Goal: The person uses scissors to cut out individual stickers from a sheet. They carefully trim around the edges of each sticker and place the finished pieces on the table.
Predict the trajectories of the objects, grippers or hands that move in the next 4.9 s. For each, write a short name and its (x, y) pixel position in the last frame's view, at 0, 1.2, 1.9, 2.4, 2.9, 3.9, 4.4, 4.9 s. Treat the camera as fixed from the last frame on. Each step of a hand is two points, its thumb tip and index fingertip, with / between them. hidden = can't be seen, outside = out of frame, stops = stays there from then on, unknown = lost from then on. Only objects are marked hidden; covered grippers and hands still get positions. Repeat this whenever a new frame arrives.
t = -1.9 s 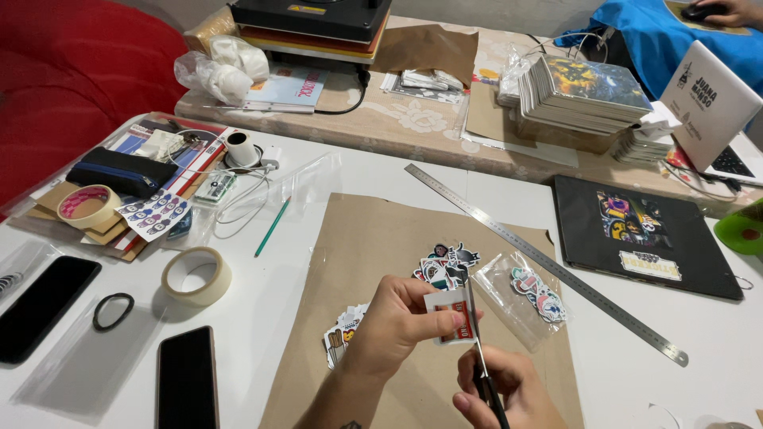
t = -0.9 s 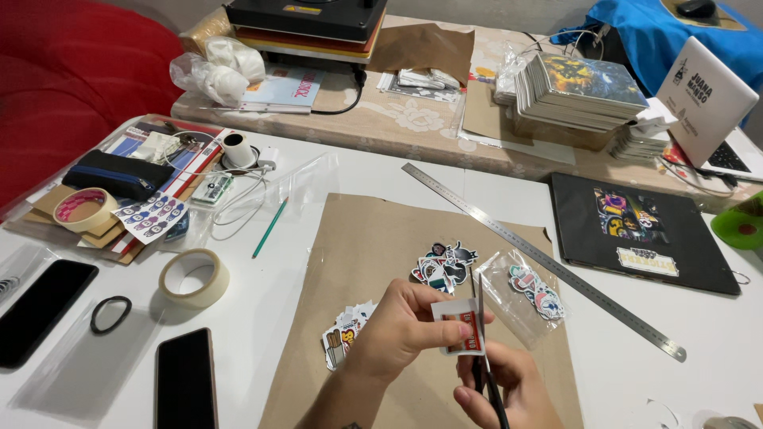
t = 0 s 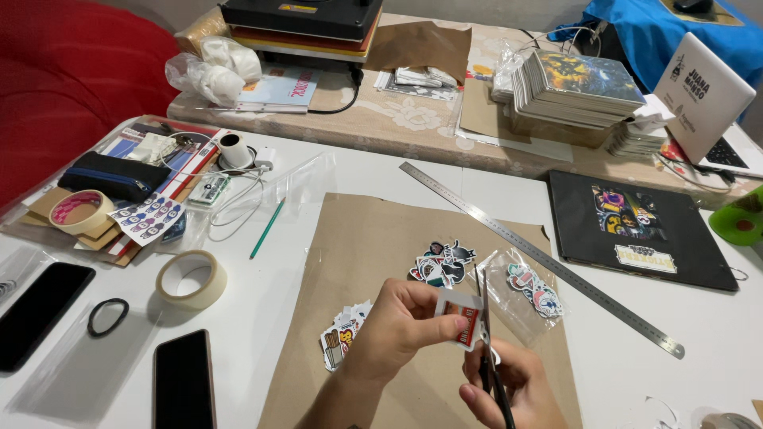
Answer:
black-handled scissors: (488, 348) (471, 351) (472, 351) (472, 348) (475, 347) (478, 350) (482, 352) (485, 347)
red rectangular sticker with white border: (458, 319) (437, 301) (441, 308) (443, 315) (447, 318) (455, 325) (458, 329) (455, 319)
left hand: (468, 323)/(467, 325) (448, 300)/(453, 291) (452, 309)/(451, 304) (455, 316)/(459, 297) (460, 319)/(462, 309) (470, 328)/(470, 330) (471, 331)/(471, 330) (463, 317)/(471, 304)
right hand: (459, 387)/(476, 386) (451, 401)/(468, 397) (454, 401)/(470, 395) (452, 399)/(468, 392) (452, 394)/(469, 391) (450, 386)/(463, 383) (453, 385)/(469, 383) (457, 387)/(473, 384)

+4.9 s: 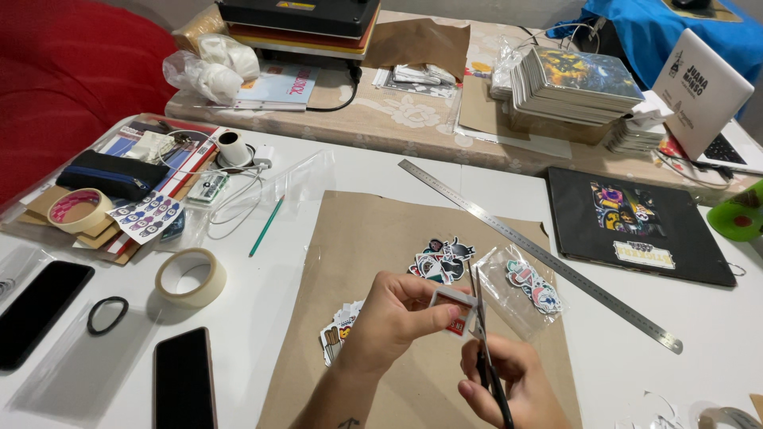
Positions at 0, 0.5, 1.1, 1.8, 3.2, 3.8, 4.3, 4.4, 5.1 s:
red rectangular sticker with white border: (454, 313) (439, 296) (436, 296) (444, 309) (448, 316) (449, 316) (449, 315) (448, 315) (452, 324)
left hand: (462, 311)/(470, 299) (449, 294)/(458, 279) (445, 293)/(450, 276) (456, 305)/(455, 300) (460, 313)/(460, 313) (463, 314)/(458, 316) (460, 313)/(456, 312) (460, 316)/(454, 318) (463, 324)/(461, 324)

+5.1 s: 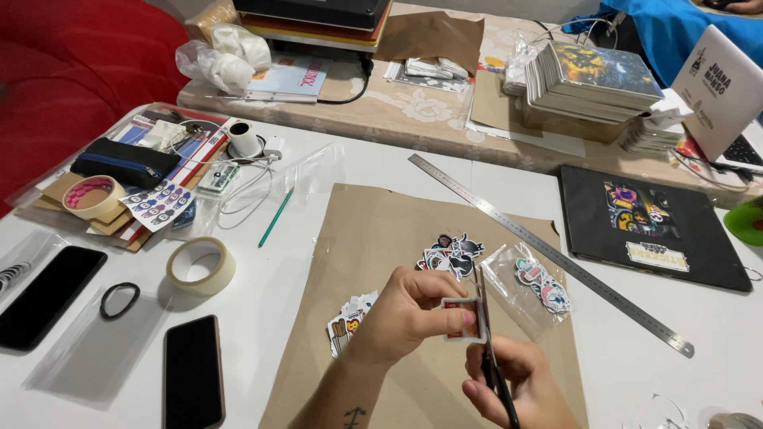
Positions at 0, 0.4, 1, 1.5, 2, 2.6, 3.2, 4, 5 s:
black-handled scissors: (488, 340) (487, 339) (491, 341) (568, 318) (571, 310) outside (638, 334) (603, 332) (430, 332)
red rectangular sticker with white border: (463, 319) (462, 324) (463, 327) (471, 312) (491, 320) (444, 270) (436, 262) (442, 269) (442, 269)
left hand: (474, 319)/(472, 319) (473, 325)/(471, 324) (473, 329)/(468, 328) (480, 312)/(481, 312) (497, 317)/(499, 320) (456, 277)/(449, 272) (443, 262)/(430, 241) (349, 353)/(339, 312) (349, 319)/(343, 313)
right hand: (460, 382)/(481, 382) (462, 381)/(473, 377) (466, 387)/(484, 387) (506, 339)/(524, 335) (514, 333)/(533, 330) (751, 404)/outside (589, 347)/(613, 337) (546, 365)/(603, 288) (410, 377)/(427, 362)

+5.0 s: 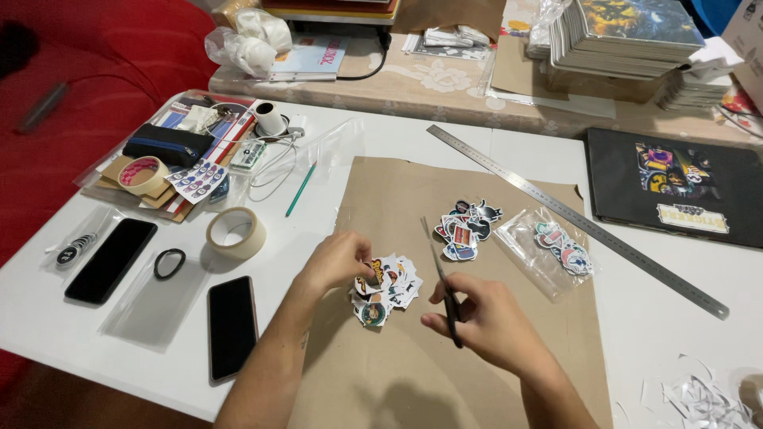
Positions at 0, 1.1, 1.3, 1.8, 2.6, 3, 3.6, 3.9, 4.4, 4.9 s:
black-handled scissors: (444, 282) (573, 262) (562, 269) (560, 270) (501, 291) (500, 293) (495, 289) (497, 286) (505, 289) (508, 289)
churros sticker: (364, 274) (512, 245) (502, 249) (487, 249) (475, 250) (477, 250) (472, 245) (473, 244) (481, 252) (485, 254)
left hand: (370, 277)/(364, 271) (505, 250)/(504, 250) (503, 249)/(502, 250) (489, 248)/(491, 249) (484, 253)/(472, 263) (484, 253)/(472, 264) (481, 249)/(466, 260) (483, 248)/(468, 259) (487, 255)/(476, 264) (490, 260)/(479, 267)
right hand: (425, 322)/(442, 309) (507, 280)/(529, 276) (494, 289)/(521, 284) (494, 302)/(516, 290) (467, 314)/(471, 311) (464, 316)/(475, 317) (458, 314)/(472, 318) (458, 313)/(474, 318) (471, 315)/(478, 312) (477, 313)/(482, 311)

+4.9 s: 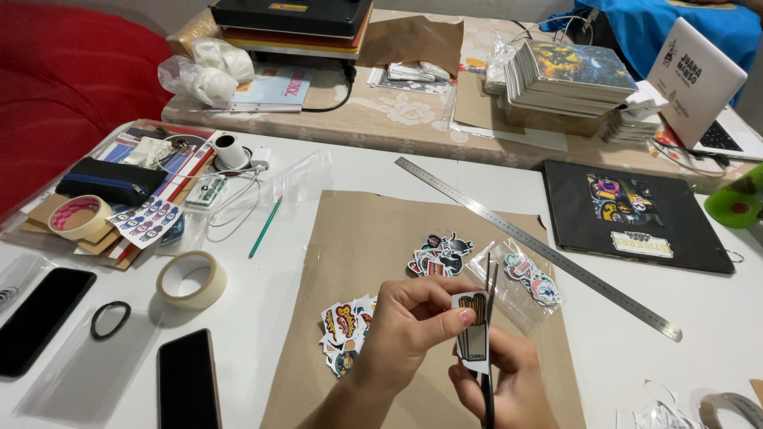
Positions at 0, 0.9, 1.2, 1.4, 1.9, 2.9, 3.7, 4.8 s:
churros sticker: (472, 328) (457, 319) (445, 313) (441, 309) (452, 289) (447, 290) (443, 290) (440, 292)
left hand: (471, 315)/(460, 322) (461, 302)/(453, 304) (453, 294)/(454, 296) (448, 290)/(446, 291) (476, 306)/(466, 283) (470, 298)/(471, 289) (464, 301)/(463, 290) (463, 302)/(464, 288)

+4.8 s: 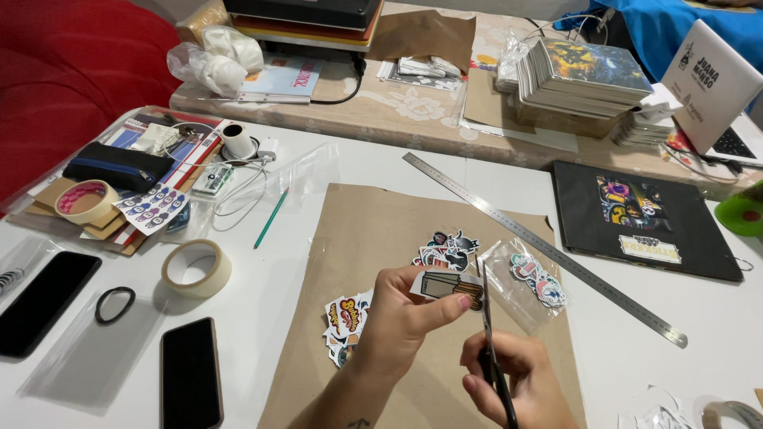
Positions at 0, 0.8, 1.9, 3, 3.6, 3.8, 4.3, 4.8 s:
churros sticker: (449, 288) (456, 293) (462, 292) (448, 280) (451, 293) (455, 297) (458, 300) (461, 300)
left hand: (472, 299)/(473, 285) (479, 304)/(480, 291) (478, 301)/(478, 293) (457, 286)/(456, 292) (460, 300)/(451, 309) (463, 302)/(440, 315) (465, 304)/(427, 318) (469, 304)/(439, 320)
right hand: (460, 375)/(468, 372) (459, 371)/(470, 367) (461, 368)/(471, 361) (462, 385)/(477, 385) (461, 388)/(472, 382) (458, 387)/(463, 376) (455, 382)/(464, 373) (453, 377)/(455, 363)

